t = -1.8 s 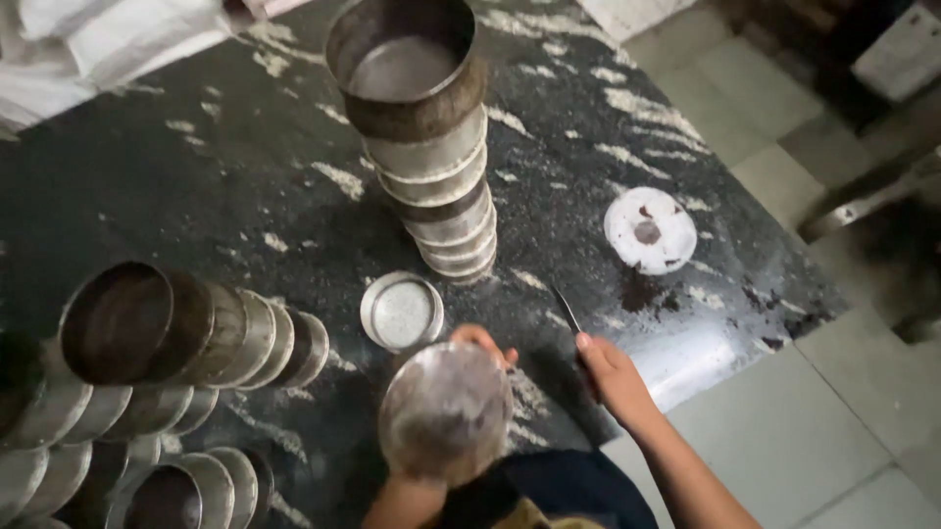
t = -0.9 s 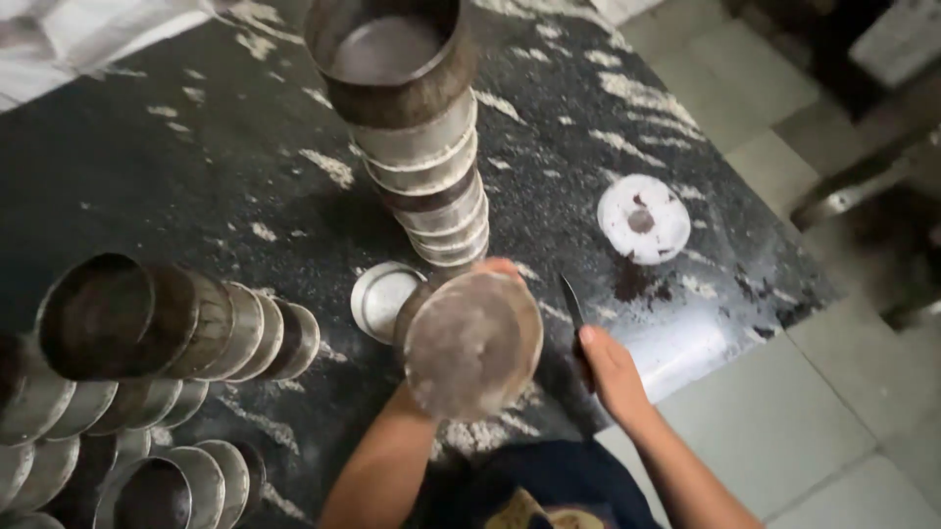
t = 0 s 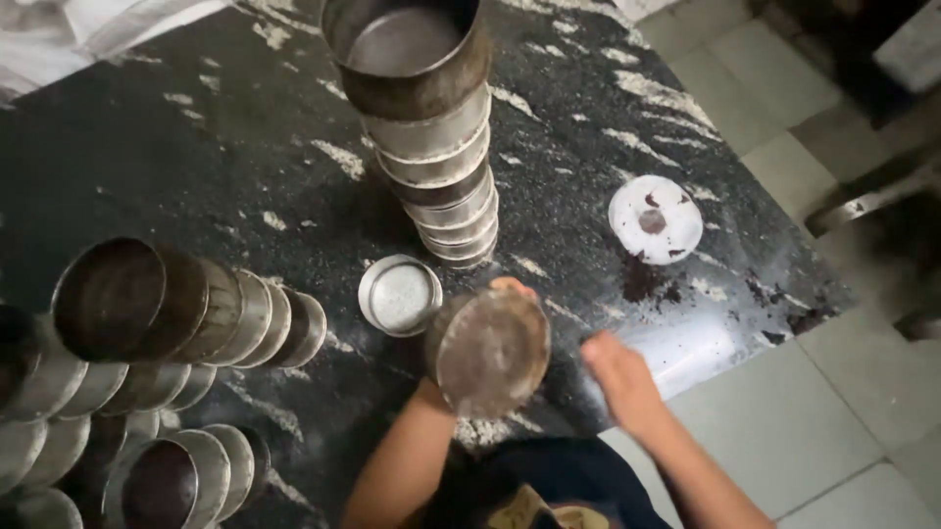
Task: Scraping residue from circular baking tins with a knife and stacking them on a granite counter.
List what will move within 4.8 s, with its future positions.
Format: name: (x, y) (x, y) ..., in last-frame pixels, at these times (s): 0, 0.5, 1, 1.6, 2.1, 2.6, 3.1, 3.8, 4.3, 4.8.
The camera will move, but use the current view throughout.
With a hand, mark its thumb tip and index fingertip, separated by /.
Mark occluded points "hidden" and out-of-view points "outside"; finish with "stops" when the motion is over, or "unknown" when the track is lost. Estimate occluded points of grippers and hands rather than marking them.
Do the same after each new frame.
dark round baking tin: (490, 351) (498, 374) (512, 348) (491, 373) (504, 346) (470, 370) (467, 378) (482, 369) (489, 374) (497, 391)
black-handled knife: (569, 349) (596, 309) (557, 376) (554, 377) (551, 377) (606, 360) (774, 336) (723, 398) (731, 371) (612, 386)
left hand: (497, 347)/(533, 335) (505, 267)/(521, 256) (496, 293)/(524, 280) (497, 319)/(509, 318) (514, 292)/(522, 290) (534, 321)/(545, 318) (527, 308)/(541, 304) (541, 372)/(561, 362) (496, 450)/(519, 431) (556, 385)/(580, 359)
right hand: (591, 348)/(592, 363) (606, 318)/(604, 349) (563, 383)/(583, 386) (590, 317)/(597, 336) (558, 391)/(584, 389) (606, 371)/(616, 375) (782, 338)/(763, 366) (726, 397)/(724, 423) (711, 386)/(724, 376) (605, 396)/(605, 381)

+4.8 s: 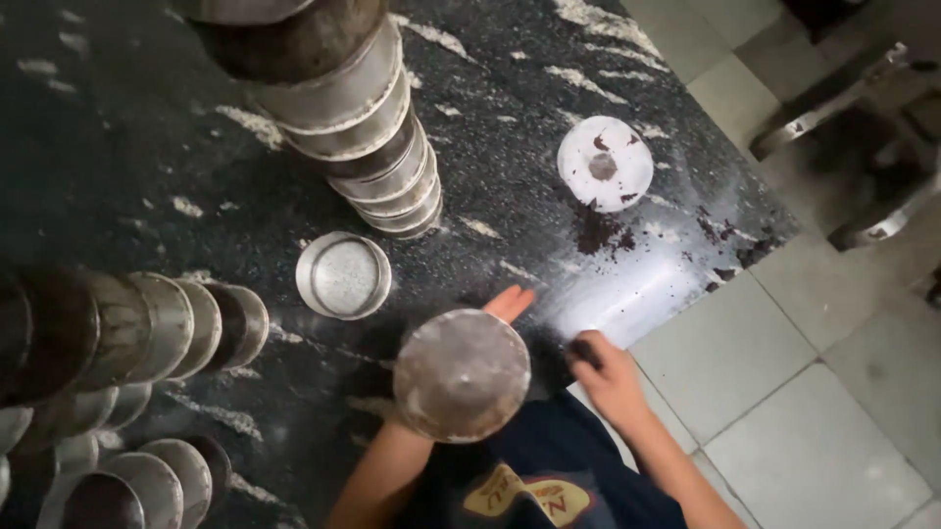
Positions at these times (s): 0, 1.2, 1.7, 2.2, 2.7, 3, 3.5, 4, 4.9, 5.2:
dark round baking tin: (462, 375) (322, 280) (318, 280) (318, 280) (327, 274) (272, 330) (303, 358) (348, 354) (382, 354) (421, 283)
black-handled knife: (582, 351) (553, 336) (488, 363) (531, 296) (495, 373) (493, 379) (485, 368) (517, 336) (523, 319) (524, 314)
left hand: (525, 361)/(549, 332) (301, 297)/(310, 303) (143, 397)/(168, 385) outside (310, 300)/(321, 305) (283, 319)/(299, 297) (291, 356)/(327, 317) (316, 328)/(352, 289) (384, 280)/(384, 258) (380, 285)/(382, 263)
right hand: (575, 362)/(576, 347) (547, 357)/(555, 352) (502, 385)/(498, 354) (540, 327)/(537, 304) (505, 393)/(496, 361) (511, 396)/(497, 362) (493, 392)/(487, 358) (521, 365)/(522, 331) (501, 300)/(512, 310) (532, 325)/(536, 351)

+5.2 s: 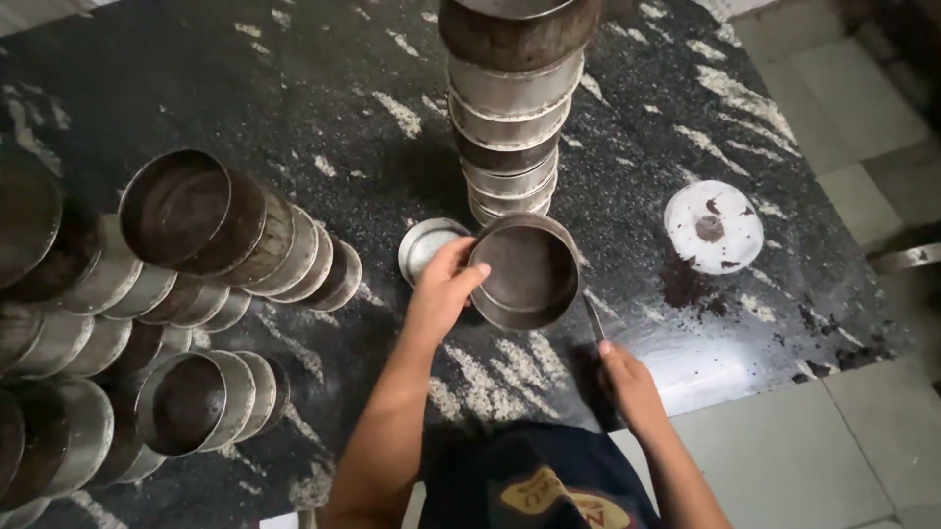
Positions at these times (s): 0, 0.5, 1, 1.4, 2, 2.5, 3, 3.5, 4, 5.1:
dark round baking tin: (523, 272) (511, 281) (509, 278) (548, 302) (552, 323) (549, 337) (537, 335) (553, 306) (547, 316) (534, 248)
black-handled knife: (600, 332) (596, 342) (618, 347) (570, 339) (560, 343) (562, 337) (564, 331) (566, 325) hidden (597, 363)
left hand: (484, 266)/(487, 248) (466, 260)/(463, 242) (474, 274)/(461, 245) (542, 315)/(508, 259) (542, 330)/(534, 280) (543, 327)/(537, 278) (537, 331)/(545, 281) (545, 329)/(545, 263) (549, 317)/(571, 278) (531, 271)/(505, 221)
right hand: (607, 344)/(603, 372) (601, 354)/(596, 382) (614, 367)/(620, 336) (568, 343)/(558, 305) (567, 349)/(560, 313) (557, 361)/(553, 325) (546, 367)/(537, 332) (570, 336)/(567, 303) (586, 368)/(545, 334) (595, 396)/(603, 349)

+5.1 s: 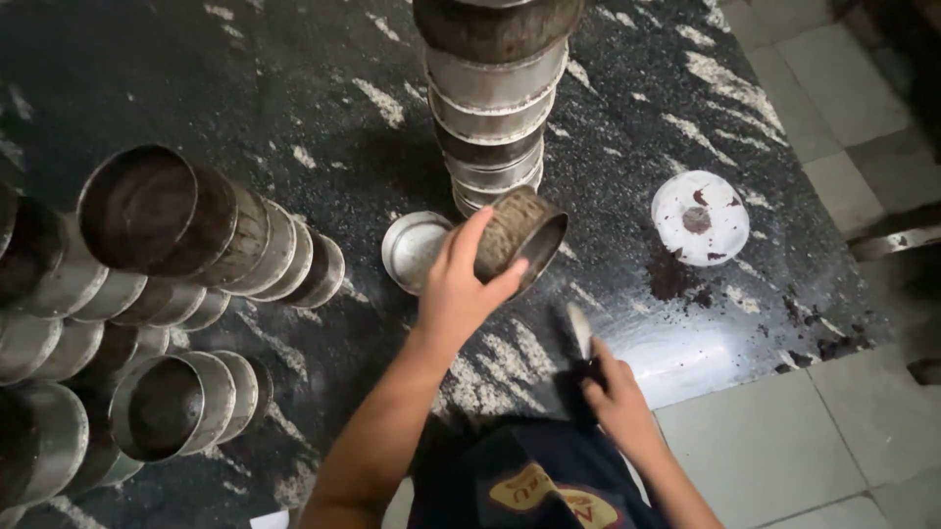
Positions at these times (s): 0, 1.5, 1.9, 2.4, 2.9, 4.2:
dark round baking tin: (519, 241) (530, 243) (527, 258) (497, 250) (490, 255) (415, 250)
black-handled knife: (588, 353) (610, 319) (628, 311) (623, 314) (615, 323) (645, 346)
left hand: (518, 264)/(489, 213) (510, 288)/(484, 234) (467, 295)/(469, 241) (440, 288)/(457, 235) (476, 305)/(438, 258) (376, 257)/(381, 261)
right hand: (587, 385)/(594, 339) (609, 338)/(614, 314) (626, 332)/(632, 313) (621, 336)/(627, 318) (614, 343)/(618, 327) (638, 355)/(650, 337)

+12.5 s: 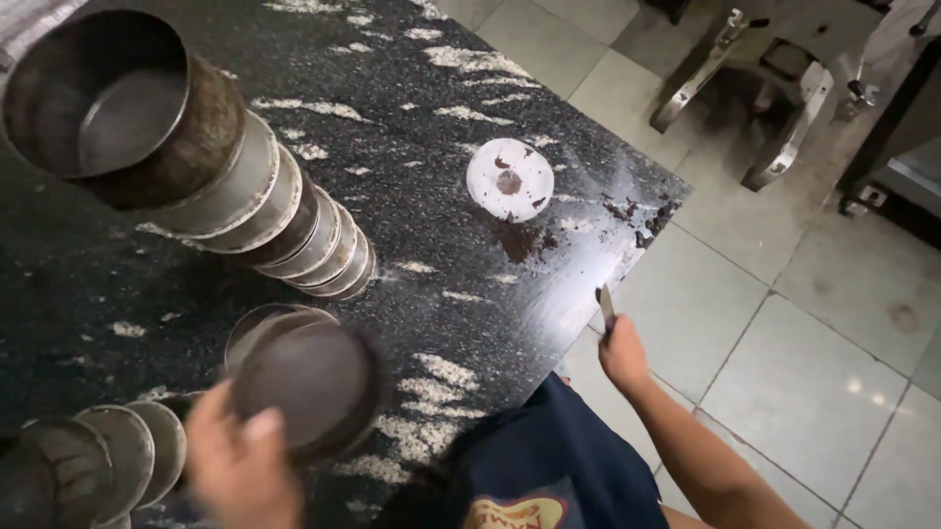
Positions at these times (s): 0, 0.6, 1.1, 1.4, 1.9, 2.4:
black-handled knife: (607, 313) (495, 316) (482, 301) (479, 295) hidden hidden
dark brown round baking tin: (309, 391) (431, 310) (446, 301) (442, 298) (442, 294) (440, 290)
left hand: (265, 421)/(222, 393) (443, 289)/(430, 263) (450, 286)/(445, 263) (442, 281)/(438, 257) stops
right hand: (610, 331)/(617, 323) (507, 329)/(515, 327) (471, 306)/(485, 307) (479, 308)/(489, 305) (470, 327)/(480, 332) (446, 338)/(457, 348)

